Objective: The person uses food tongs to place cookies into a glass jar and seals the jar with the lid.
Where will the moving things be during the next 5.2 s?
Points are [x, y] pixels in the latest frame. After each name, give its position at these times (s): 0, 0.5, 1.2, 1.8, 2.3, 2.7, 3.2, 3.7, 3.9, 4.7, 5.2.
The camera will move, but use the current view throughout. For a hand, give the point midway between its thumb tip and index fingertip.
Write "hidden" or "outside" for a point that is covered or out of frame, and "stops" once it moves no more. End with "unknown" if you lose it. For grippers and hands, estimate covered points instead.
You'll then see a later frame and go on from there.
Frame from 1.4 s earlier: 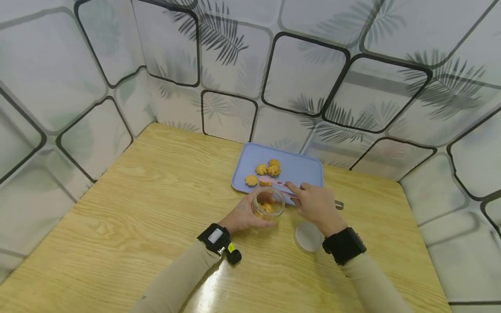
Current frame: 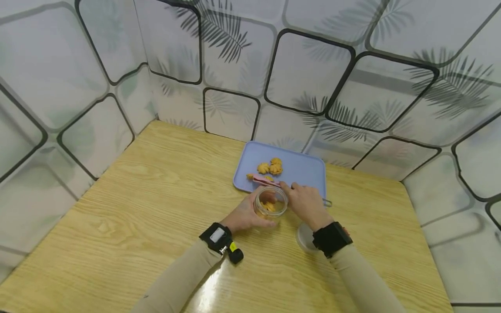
pink food tongs: [280, 186] [298, 185] [315, 214] [311, 218] [311, 219] [312, 208] [297, 191] [290, 190] [290, 191] [303, 189] [304, 207]
flower-shaped golden cookie: [250, 177] [268, 169] [281, 190] [274, 194] [271, 205] [271, 205] [271, 205] [271, 205] [271, 205] [271, 205] hidden
flower-shaped golden cookie: [269, 180] [269, 180] [269, 180] [269, 180] [269, 180] [269, 180] [269, 180] [269, 180] [270, 180] [277, 171] [272, 191]
right hand: [282, 192] [299, 190] [320, 218] [317, 221] [317, 222] [317, 214] [298, 194] [289, 194] [291, 195] [306, 200] [310, 211]

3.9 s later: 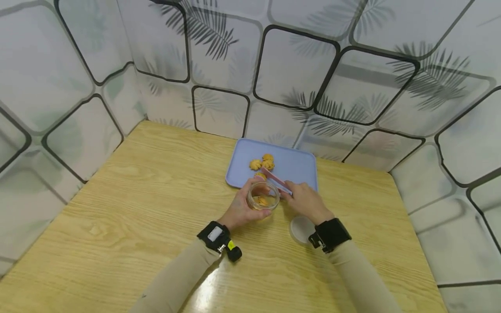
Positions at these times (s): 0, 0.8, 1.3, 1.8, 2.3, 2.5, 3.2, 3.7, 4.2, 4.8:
pink food tongs: [282, 186] [294, 184] [295, 201] [294, 203] [295, 202] [296, 196] [287, 171] [284, 172] [285, 172] [300, 184]
flower-shaped golden cookie: [261, 176] [267, 166] [262, 187] [262, 190] [257, 196] stops
right hand: [282, 190] [297, 194] [301, 204] [299, 206] [299, 206] [300, 201] [288, 173] [285, 173] [287, 175] [304, 192]

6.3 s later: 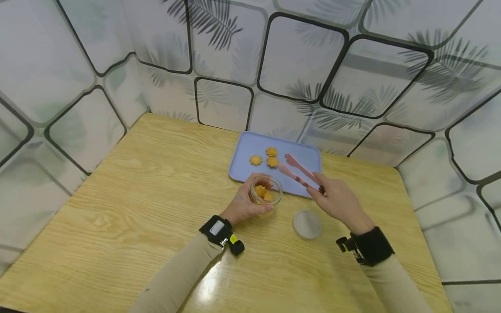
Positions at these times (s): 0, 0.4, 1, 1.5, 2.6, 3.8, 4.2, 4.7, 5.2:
pink food tongs: [304, 177] [293, 172] [295, 174] [303, 186] [299, 188] [275, 168] [277, 169] [294, 172] [302, 195]
flower-shaped golden cookie: [272, 162] [272, 162] [274, 162] [277, 168] [266, 193] hidden hidden hidden hidden
flower-shaped golden cookie: [256, 160] [256, 160] [256, 160] [256, 160] [256, 160] [256, 160] [258, 161] [267, 161] [268, 184]
right hand: [308, 183] [295, 173] [299, 180] [310, 191] [302, 188] [276, 168] [279, 171] [298, 175] [309, 198]

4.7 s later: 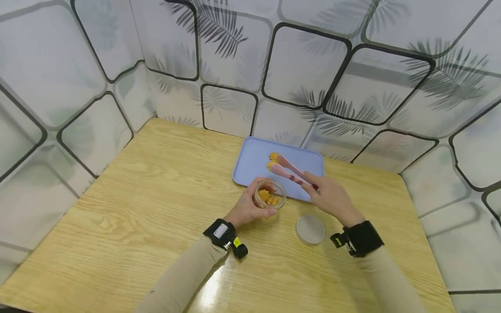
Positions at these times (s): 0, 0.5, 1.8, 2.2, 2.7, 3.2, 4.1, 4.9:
pink food tongs: [297, 177] [298, 198] [292, 169] [285, 165] [290, 169] [289, 193] [296, 209] [368, 211]
flower-shaped golden cookie: [272, 165] [273, 188] [269, 200] [269, 200] [269, 200] [269, 200] hidden hidden
flower-shaped golden cookie: [274, 156] [274, 156] [274, 156] [275, 156] [275, 157] [273, 181] [276, 195] [276, 195]
right hand: [302, 180] [313, 202] [297, 168] [291, 165] [300, 175] [311, 198] [306, 204] [361, 211]

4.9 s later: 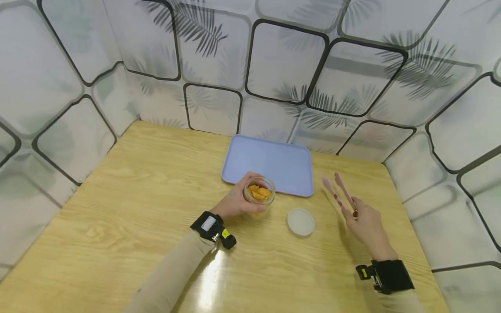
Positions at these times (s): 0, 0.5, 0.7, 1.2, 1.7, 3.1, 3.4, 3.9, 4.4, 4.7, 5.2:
pink food tongs: [344, 202] [344, 204] [343, 202] [331, 213] stops
round white jar lid: [301, 223] [301, 223] [301, 223] [294, 205] [262, 187] [262, 194] stops
right hand: [346, 202] [345, 204] [333, 200] [289, 202] [258, 187] [258, 198] [254, 193] [252, 187] [255, 186] [255, 190] [255, 191]

